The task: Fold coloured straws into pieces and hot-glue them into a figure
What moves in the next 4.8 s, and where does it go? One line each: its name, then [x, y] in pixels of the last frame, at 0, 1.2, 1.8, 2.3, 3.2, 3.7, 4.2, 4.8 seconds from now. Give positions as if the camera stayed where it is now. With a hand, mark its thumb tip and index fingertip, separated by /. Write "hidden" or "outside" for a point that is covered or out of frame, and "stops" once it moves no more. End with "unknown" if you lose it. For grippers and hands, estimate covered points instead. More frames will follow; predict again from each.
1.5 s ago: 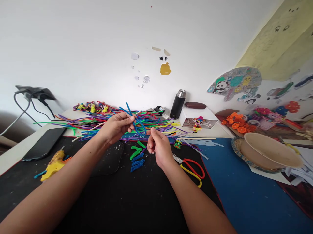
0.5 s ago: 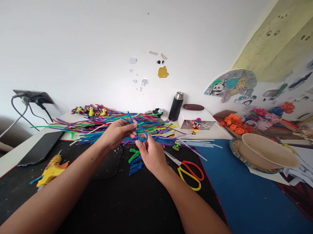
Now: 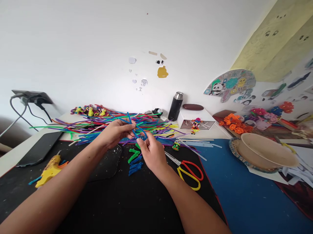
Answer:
blue pipe cleaner: [137, 131] [137, 131] [135, 130] [132, 129] [131, 131] [132, 131] [130, 131] [127, 131]
left hand: [139, 127]/[134, 130] [139, 128]/[135, 126] [138, 127]/[135, 126] [134, 121]/[131, 125] [127, 117]/[127, 119] [127, 116]/[128, 118] [125, 114]/[125, 120] [117, 115]/[122, 118]
right hand: [138, 138]/[141, 136] [138, 139]/[136, 143] [137, 140]/[135, 147] [136, 141]/[135, 151] [134, 142]/[132, 152] [135, 142]/[130, 147] [136, 141]/[131, 149] [132, 143]/[126, 156]

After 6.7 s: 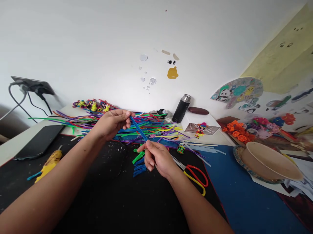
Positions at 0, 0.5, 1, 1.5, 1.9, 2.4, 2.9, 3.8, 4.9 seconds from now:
blue pipe cleaner: [139, 129] [165, 116] [138, 125] [147, 120] [139, 124] [137, 126] [138, 127] [139, 131] [144, 128]
left hand: [133, 113]/[132, 115] [97, 94]/[99, 95] [115, 107]/[114, 100] [131, 111]/[131, 105] [136, 120]/[140, 122] [137, 121]/[138, 123] [138, 122]/[137, 124] [143, 133]/[141, 136] [146, 127]/[138, 133]
right hand: [147, 139]/[138, 151] [165, 129]/[154, 135] [146, 143]/[134, 149] [153, 138]/[141, 144] [149, 142]/[138, 152] [148, 144]/[135, 146] [146, 147]/[135, 144] [142, 150]/[130, 148] [156, 133]/[151, 139]

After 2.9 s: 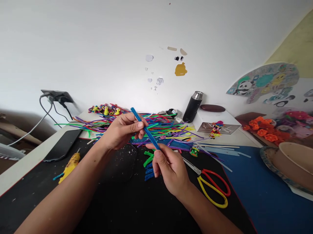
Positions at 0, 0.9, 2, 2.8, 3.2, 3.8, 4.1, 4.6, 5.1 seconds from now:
blue pipe cleaner: [146, 129] [147, 134] [153, 131] [158, 143] [161, 141] [162, 141] [160, 143] [160, 144] [163, 141]
left hand: [146, 124]/[145, 126] [151, 136]/[149, 139] [155, 129]/[147, 135] [155, 151]/[145, 155] [163, 149]/[154, 153] [166, 150]/[157, 157] [165, 155]/[154, 164] [167, 156]/[158, 165] [165, 156]/[161, 163]
right hand: [155, 151]/[144, 147] [151, 155]/[139, 152] [166, 135]/[160, 142] [161, 139]/[159, 147] [165, 136]/[163, 146] [163, 137]/[164, 146] [161, 139]/[161, 148] [160, 139]/[159, 146] [159, 140]/[163, 147]

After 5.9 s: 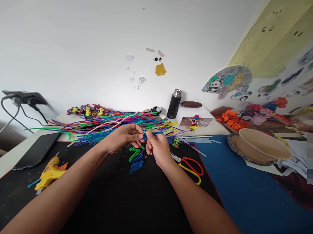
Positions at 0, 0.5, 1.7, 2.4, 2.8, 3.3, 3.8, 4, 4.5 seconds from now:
blue pipe cleaner: [146, 135] [146, 134] [147, 134] [147, 133] [145, 131] [140, 128] [141, 131] [142, 132] [139, 134]
left hand: [147, 137]/[142, 135] [146, 137]/[142, 134] [142, 136]/[145, 137] [147, 133]/[146, 133] [145, 129]/[144, 131] [138, 120]/[137, 126] [141, 125]/[138, 131] [143, 126]/[139, 134] [144, 131]/[139, 133]
right hand: [146, 129]/[149, 141] [147, 129]/[148, 135] [147, 129]/[149, 135] [148, 128]/[149, 135] [147, 129]/[147, 138] [143, 132]/[144, 135] [147, 130]/[149, 136] [147, 130]/[149, 136] [142, 133]/[147, 141]

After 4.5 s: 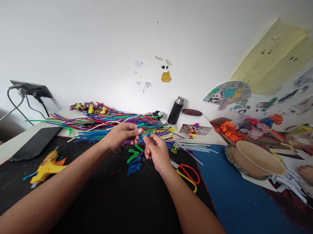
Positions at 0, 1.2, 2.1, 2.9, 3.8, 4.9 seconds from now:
left hand: [146, 133]/[141, 136] [147, 132]/[140, 133] [150, 135]/[141, 136] [149, 134]/[140, 135] [143, 135]/[137, 136] [142, 139]/[138, 138]
right hand: [144, 136]/[148, 143] [147, 133]/[144, 142] [144, 137]/[142, 143] [143, 138]/[141, 145] [140, 138]/[140, 148] [144, 135]/[140, 144]

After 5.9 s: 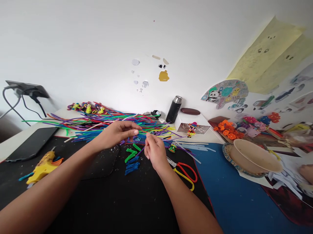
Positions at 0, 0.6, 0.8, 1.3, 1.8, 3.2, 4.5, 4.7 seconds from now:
blue pipe cleaner: [141, 133] [142, 137] [141, 137] [142, 137] [140, 139] [139, 141] hidden hidden
left hand: [141, 133]/[140, 133] [138, 139]/[137, 144] [137, 138]/[134, 144] [140, 139]/[143, 136] [136, 139]/[139, 142] [140, 138]/[141, 141] [131, 142]/[131, 145] [130, 145]/[131, 145]
right hand: [147, 131]/[147, 145] [148, 130]/[146, 145] [145, 132]/[144, 146] [145, 132]/[146, 147] [142, 133]/[141, 148] [142, 133]/[142, 146] [150, 129]/[147, 140] [148, 130]/[145, 141]

